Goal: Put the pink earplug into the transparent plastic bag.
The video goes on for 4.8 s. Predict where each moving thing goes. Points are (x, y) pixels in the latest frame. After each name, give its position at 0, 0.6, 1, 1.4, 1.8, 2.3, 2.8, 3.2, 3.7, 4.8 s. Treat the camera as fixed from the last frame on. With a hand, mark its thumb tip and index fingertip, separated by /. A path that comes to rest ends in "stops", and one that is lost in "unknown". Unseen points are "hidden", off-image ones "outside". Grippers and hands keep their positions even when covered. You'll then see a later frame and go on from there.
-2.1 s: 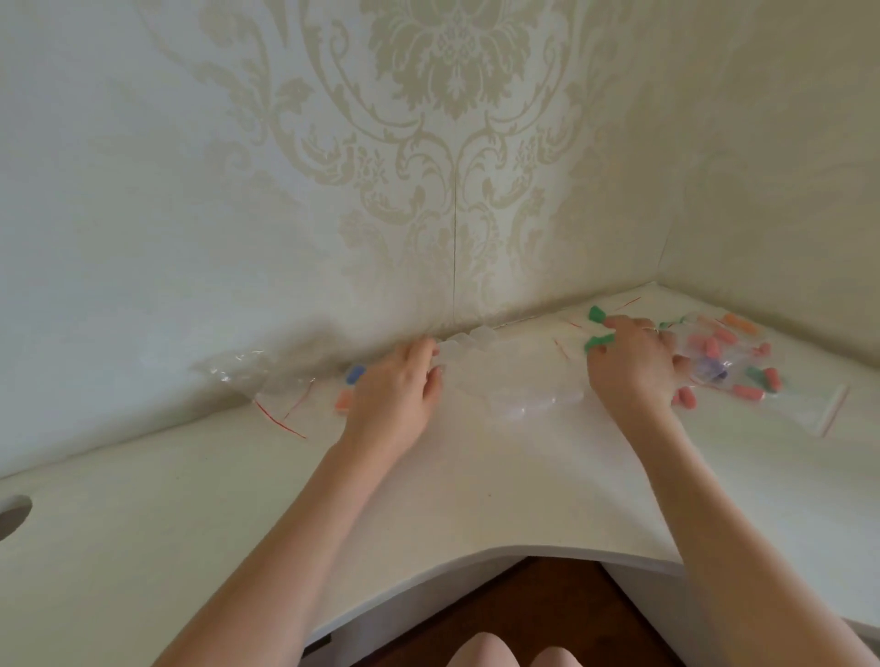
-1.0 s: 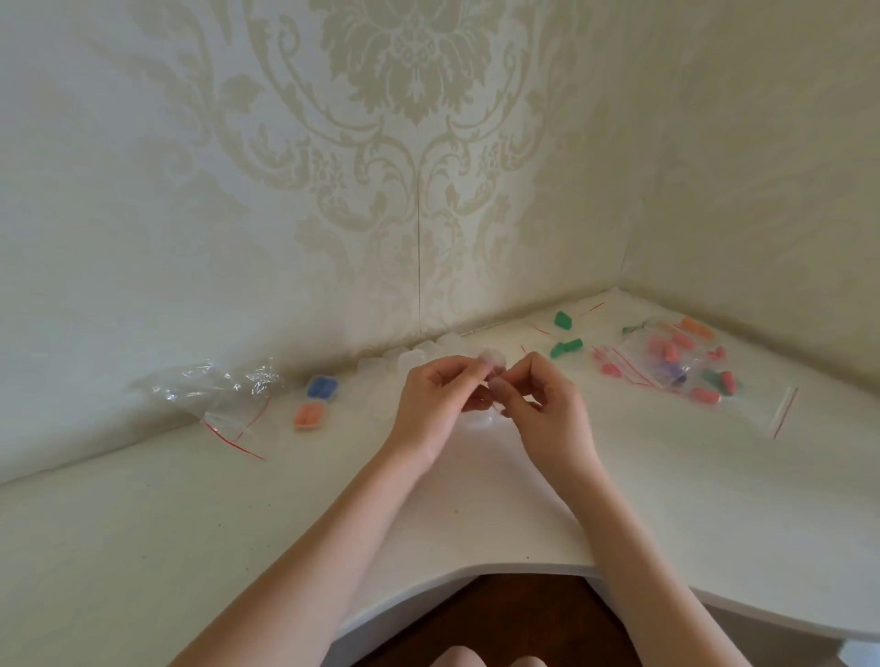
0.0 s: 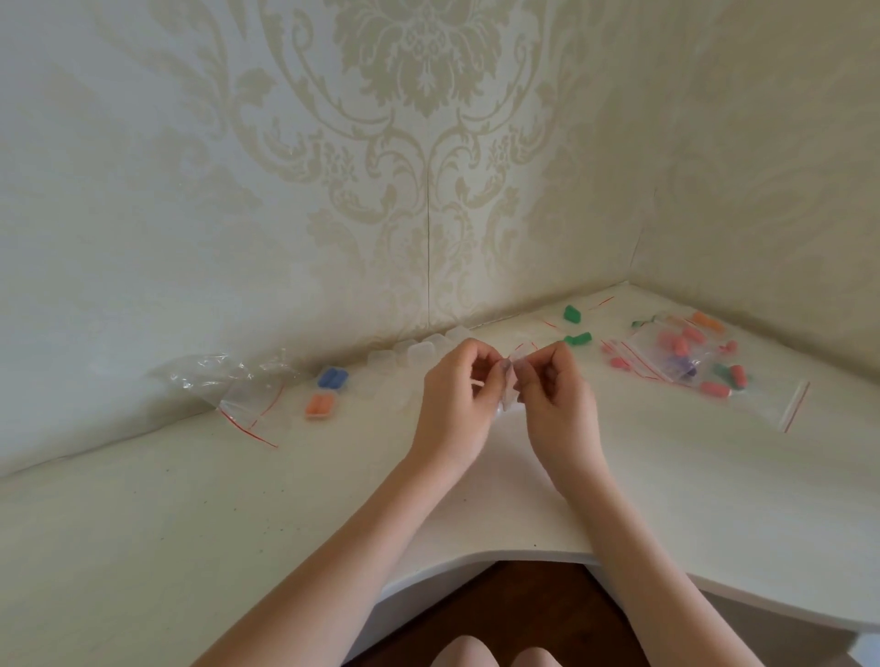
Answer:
clear zip bag with red seal: (512, 371) (517, 363) (508, 380) (510, 367) (520, 355) (526, 368) (522, 372) (518, 373) (510, 371) (303, 429)
pair of pink earplugs: hidden hidden hidden hidden (493, 346) (504, 361) (499, 362) (501, 367) (507, 365) (512, 370)
left hand: (502, 362)/(502, 372) (516, 358)/(513, 390) (492, 364)/(484, 387) (501, 349)/(481, 372) (478, 334)/(479, 341) (490, 357)/(482, 350) (491, 357)/(471, 351) (492, 363)/(468, 349) (466, 351)/(453, 348) (305, 387)/(310, 400)
right hand: (521, 365)/(522, 376) (519, 354)/(525, 388) (519, 359)/(533, 386) (522, 390)/(505, 381) (542, 368)/(520, 319) (526, 383)/(503, 334) (507, 376)/(495, 345) (495, 363)/(496, 344) (510, 379)/(504, 364) (510, 373)/(508, 373)

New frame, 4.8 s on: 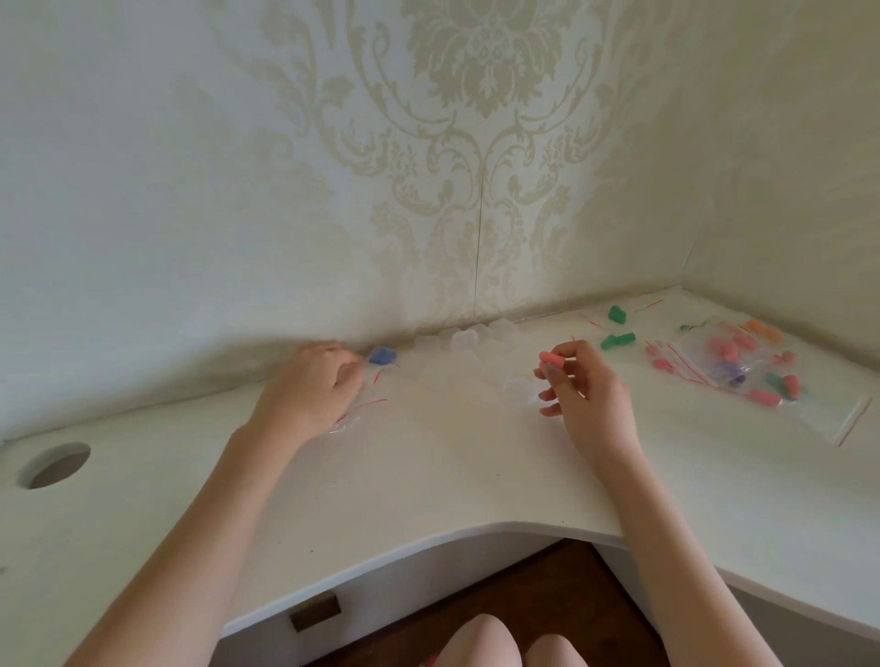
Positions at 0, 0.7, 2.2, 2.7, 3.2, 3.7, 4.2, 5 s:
clear zip bag with red seal: (355, 399) (367, 348) (300, 392) (297, 398) (294, 405) stops
pair of pink earplugs: (551, 360) hidden hidden hidden (527, 338) (517, 356) (516, 358) (524, 355)
small clear plastic case: hidden hidden hidden (349, 345) (470, 329) (466, 340) (472, 344) (479, 340)
crumpled empty clear zip bag: (361, 373) (361, 373) (173, 442) (191, 443) stops
left hand: (360, 361)/(362, 375) (428, 388)/(444, 361) (284, 400)/(265, 382) (349, 343)/(344, 330) (474, 319)/(468, 315) (480, 347)/(463, 328) (485, 351)/(473, 327) (484, 336)/(488, 334)
right hand: (549, 363)/(547, 363) (582, 387)/(563, 382) (366, 356)/(361, 354) (383, 341)/(368, 340) (484, 332)/(483, 328) (483, 350)/(475, 321) (489, 345)/(484, 358) (484, 346)/(479, 330)

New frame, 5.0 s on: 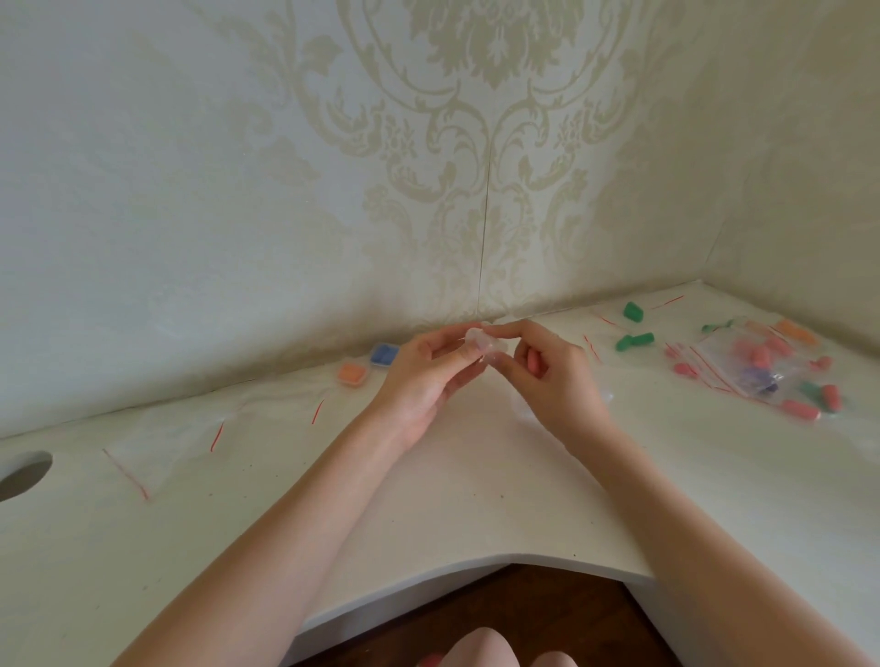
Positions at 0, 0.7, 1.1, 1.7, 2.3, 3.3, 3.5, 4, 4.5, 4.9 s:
pair of pink earplugs: (533, 360) hidden hidden (549, 359) (492, 346) (487, 361) (494, 362) (493, 366) (380, 324) (368, 338)
small clear plastic case: (483, 342) (520, 365) (491, 342) (503, 361) (478, 358) (487, 365) (495, 365) (491, 356) (380, 322) (368, 337)
left hand: (488, 340)/(493, 335) (513, 377)/(529, 361) (480, 334)/(477, 331) (499, 347)/(504, 356) (476, 350)/(459, 340) (489, 353)/(487, 343) (496, 352)/(484, 339) (490, 339)/(476, 331) (382, 325)/(389, 310) (359, 339)/(367, 338)
right hand: (488, 349)/(483, 331) (541, 323)/(515, 320) (508, 340)/(517, 323) (501, 346)/(495, 338) (504, 349)/(515, 316) (489, 350)/(511, 340) (509, 329)/(511, 308) (511, 328)/(485, 337) (562, 315)/(537, 316) (606, 321)/(581, 315)

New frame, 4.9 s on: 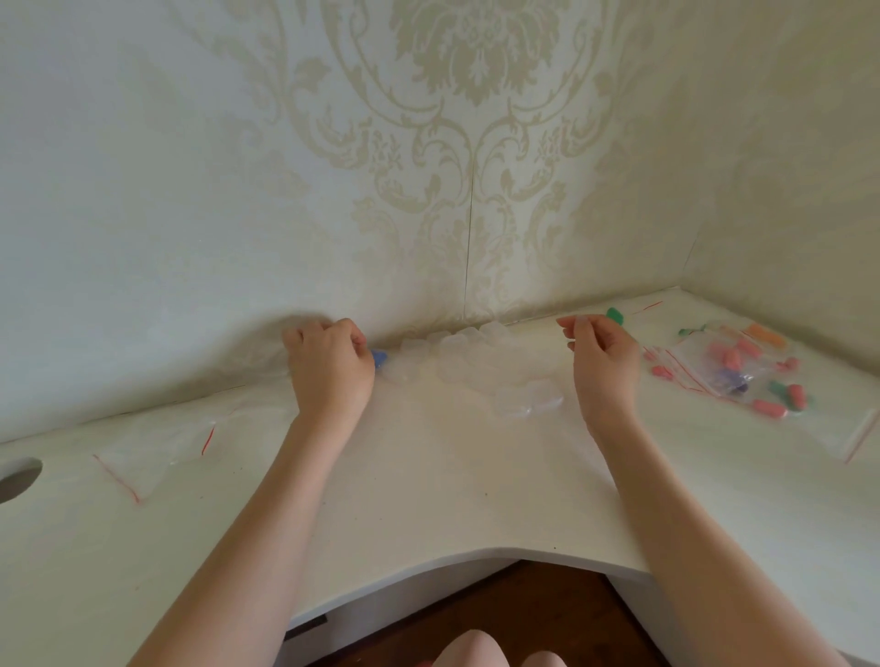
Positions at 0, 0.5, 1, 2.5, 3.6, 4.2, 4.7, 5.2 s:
pair of pink earplugs: (355, 344) (341, 361) stops
small clear plastic case: (355, 343) (341, 361) stops
clear zip bag with red seal: hidden (672, 357) (652, 321) (480, 363) (465, 350) (475, 364) (487, 345) (489, 351)
pair of pink earplugs: hidden (656, 355) (635, 338) hidden hidden hidden (462, 334) (472, 343)
left hand: (348, 345)/(356, 344) (435, 382)/(439, 386) (459, 371)/(469, 357) (483, 356)/(480, 337) (458, 332)/(467, 369) (472, 341)/(451, 361) (448, 328)/(444, 333) (458, 336)/(441, 333)
right hand: (584, 325)/(561, 320) (669, 367)/(674, 353) (657, 305)/(646, 296) (481, 343)/(496, 338) (470, 345)/(478, 373) (484, 373)/(476, 381) (494, 361)/(466, 342) (461, 348)/(461, 345)

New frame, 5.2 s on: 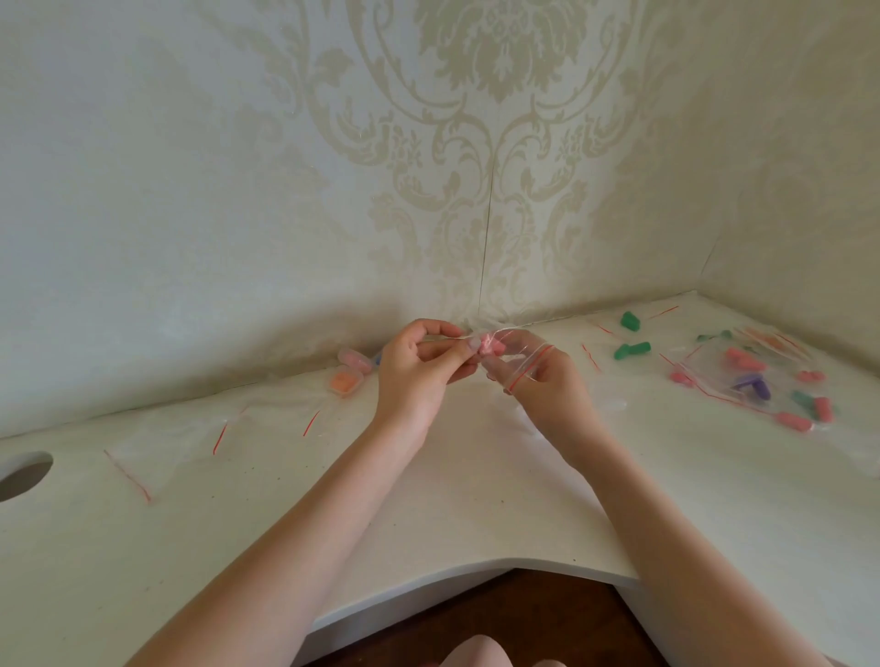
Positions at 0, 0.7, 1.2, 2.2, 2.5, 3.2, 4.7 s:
clear zip bag with red seal: (506, 353) (501, 352) (503, 357) (281, 386) (310, 390) stops
pair of pink earplugs: (491, 345) (483, 338) (493, 349) hidden hidden hidden (513, 371)
left hand: (476, 338)/(459, 334) (460, 338)/(438, 333) (472, 356)/(463, 350) (364, 325)/(382, 320) (485, 403)/(498, 360) (495, 386)/(479, 343) (484, 339)/(486, 359)
right hand: (479, 351)/(479, 347) (499, 350)/(480, 348) (486, 349)/(473, 349) (546, 357)/(533, 376) (542, 357)/(525, 370) (507, 349)/(513, 355) (482, 376)/(474, 328)

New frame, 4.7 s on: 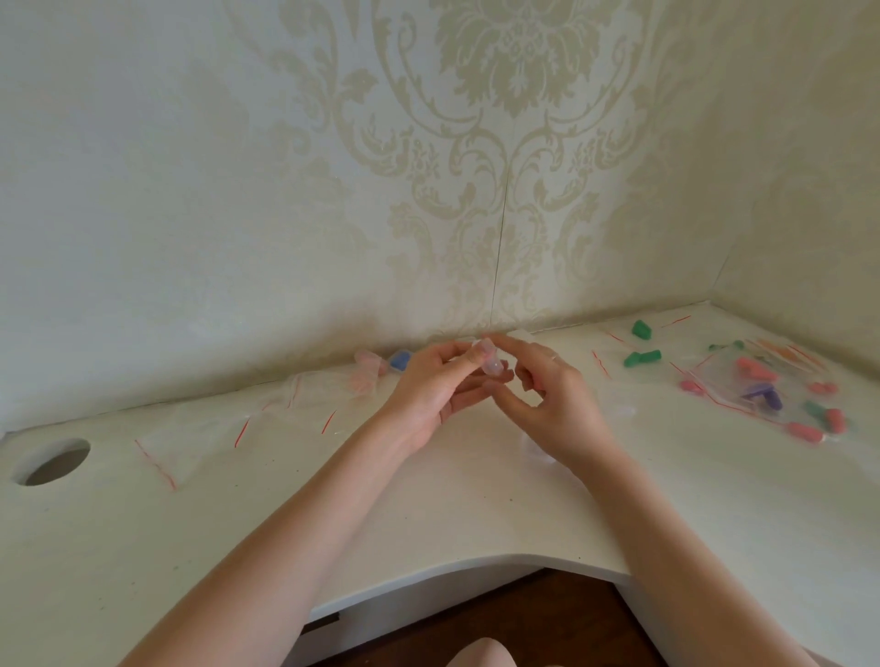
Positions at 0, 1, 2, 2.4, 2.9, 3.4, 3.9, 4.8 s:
pair of pink earplugs: (524, 374) (531, 382) hidden hidden hidden (539, 350) (530, 351) (501, 367)
small clear plastic case: (490, 358) (492, 387) (504, 373) (508, 370) (500, 368) (479, 366) (502, 392) (486, 386)
left hand: (496, 342)/(498, 362) (516, 409)/(508, 378) (519, 382)/(502, 351) (518, 398)/(518, 363) (502, 362)/(481, 338) (471, 367)/(471, 351) (514, 386)/(515, 387) (493, 369)/(469, 371)
right hand: (494, 378)/(487, 331) (494, 379)/(494, 371) (517, 356)/(498, 361) (523, 347)/(505, 353) (553, 367)/(526, 331) (528, 351)/(529, 344) (521, 359)/(521, 342) (491, 375)/(495, 365)

